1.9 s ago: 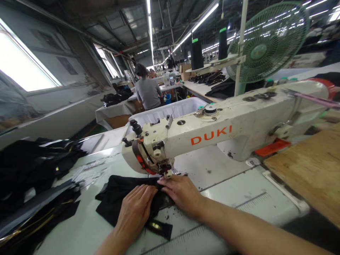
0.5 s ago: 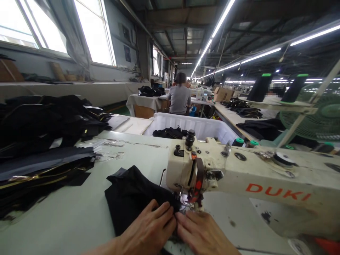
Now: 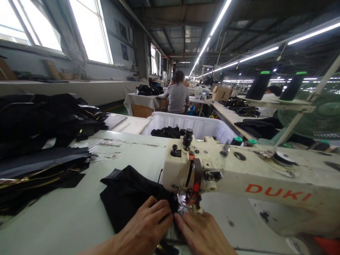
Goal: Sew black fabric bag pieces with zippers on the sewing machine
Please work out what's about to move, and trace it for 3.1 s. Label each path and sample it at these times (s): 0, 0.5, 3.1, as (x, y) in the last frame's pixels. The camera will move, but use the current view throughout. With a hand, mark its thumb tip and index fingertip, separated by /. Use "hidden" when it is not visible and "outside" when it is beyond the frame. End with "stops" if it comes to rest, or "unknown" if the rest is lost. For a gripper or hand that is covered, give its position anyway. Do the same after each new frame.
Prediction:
black fabric bag piece with gold zipper: (134, 201) (136, 197) outside
left hand: (171, 221)/(176, 223) (172, 214)/(176, 215) outside
right hand: (183, 223)/(175, 221) (184, 215)/(176, 207) unknown

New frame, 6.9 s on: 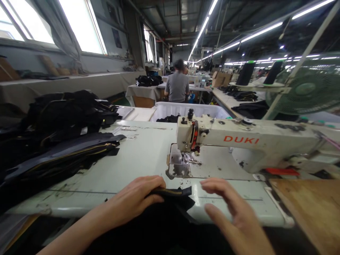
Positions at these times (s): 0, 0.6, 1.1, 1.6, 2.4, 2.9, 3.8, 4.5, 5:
black fabric bag piece with gold zipper: (159, 209) (177, 213) (179, 222) (178, 226) (174, 228) (178, 225) (152, 181) (146, 172) (148, 163)
left hand: (161, 198)/(163, 199) (182, 196)/(177, 196) (179, 189)/(193, 186) (172, 206)/(178, 200) (169, 210)/(176, 212) (171, 211)/(176, 212) (176, 164)/(177, 164) (180, 172)/(184, 167) (181, 167)/(185, 161)
right hand: (210, 208)/(210, 189) (180, 198)/(185, 208) (183, 203)/(182, 207) (188, 206)/(181, 204) (190, 212)/(189, 212) (193, 212)/(196, 219) (187, 167)/(186, 169) (187, 169)/(183, 164) (191, 173)/(183, 162)

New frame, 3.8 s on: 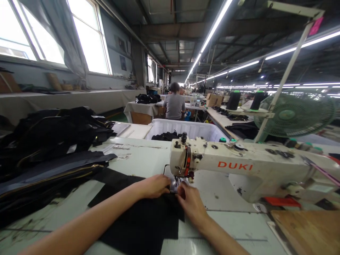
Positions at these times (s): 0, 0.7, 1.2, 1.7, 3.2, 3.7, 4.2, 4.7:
black fabric bag piece with gold zipper: (139, 215) (133, 202) (137, 190) (137, 188) (137, 191) (139, 187) stops
left hand: (169, 191)/(169, 191) (172, 201)/(177, 195) (174, 194)/(178, 187) (173, 196)/(178, 185) (168, 196)/(178, 192) (165, 198)/(179, 188) (166, 200)/(176, 195) (163, 200)/(178, 191)
right hand: (180, 195)/(179, 197) (180, 196)/(176, 191) (186, 201)/(176, 188) (190, 204)/(176, 190) (178, 195)/(175, 189) (182, 197)/(174, 189) (187, 197)/(176, 186) (186, 197)/(176, 185)

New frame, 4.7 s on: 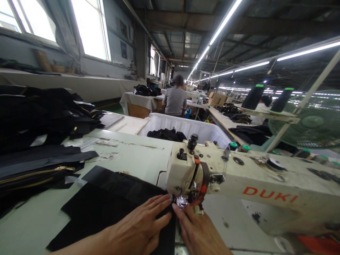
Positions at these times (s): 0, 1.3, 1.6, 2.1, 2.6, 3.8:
left hand: (153, 230)/(176, 217) (169, 223)/(178, 218) (168, 212)/(173, 214) (168, 216)/(174, 214) (169, 221)/(174, 221) (165, 221)/(178, 219)
right hand: (186, 223)/(173, 205) (183, 220)/(174, 204) (188, 219)/(173, 207) (183, 216)/(172, 208) (186, 217)/(174, 211) (177, 218)/(175, 209)

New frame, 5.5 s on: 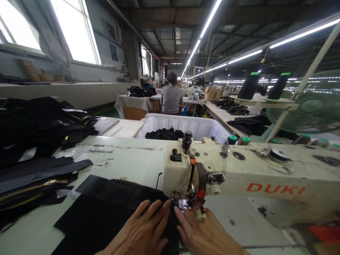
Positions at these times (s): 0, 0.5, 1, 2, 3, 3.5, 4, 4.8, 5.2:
black fabric bag piece with gold zipper: (116, 215) (115, 216) (116, 216) (112, 216) (118, 220) (116, 222) (125, 197) (127, 189) (99, 249)
left hand: (165, 236)/(173, 213) (162, 234)/(173, 211) (163, 223)/(172, 215) (161, 229)/(174, 221) (169, 251)/(176, 225) (171, 253)/(178, 235) (172, 227)/(174, 220) (163, 201)/(177, 198) (146, 225)/(148, 201)
right hand: (179, 225)/(176, 207) (178, 226)/(176, 209) (180, 221)/(175, 213) (173, 225)/(172, 209) (191, 215)/(187, 217) (191, 239)/(177, 231) (194, 225)/(175, 211) (193, 223)/(175, 212) (193, 236)/(183, 228)

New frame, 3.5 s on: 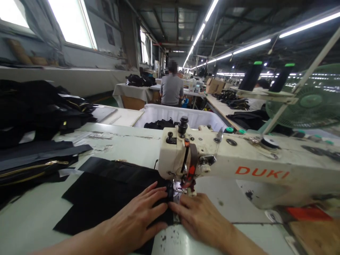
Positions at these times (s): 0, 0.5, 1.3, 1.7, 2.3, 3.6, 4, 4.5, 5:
black fabric bag piece with gold zipper: (116, 198) (124, 178) (125, 172) (101, 219) (129, 221) (125, 214) (128, 212) (132, 210) (131, 246)
left hand: (165, 224)/(172, 210) (167, 204)/(169, 199) (159, 183)/(172, 180) (143, 202)/(145, 183) (159, 216)/(176, 208) (163, 231)/(178, 209) (172, 208)/(174, 192) (172, 205)/(175, 191) outside/(172, 244)
right hand: (183, 214)/(171, 207) (186, 203)/(170, 191) (186, 202)/(170, 192) (186, 211)/(177, 205) (176, 226)/(170, 216) (183, 215)/(172, 201) (184, 205)/(173, 194) (186, 204)/(174, 193) (193, 237)/(184, 227)

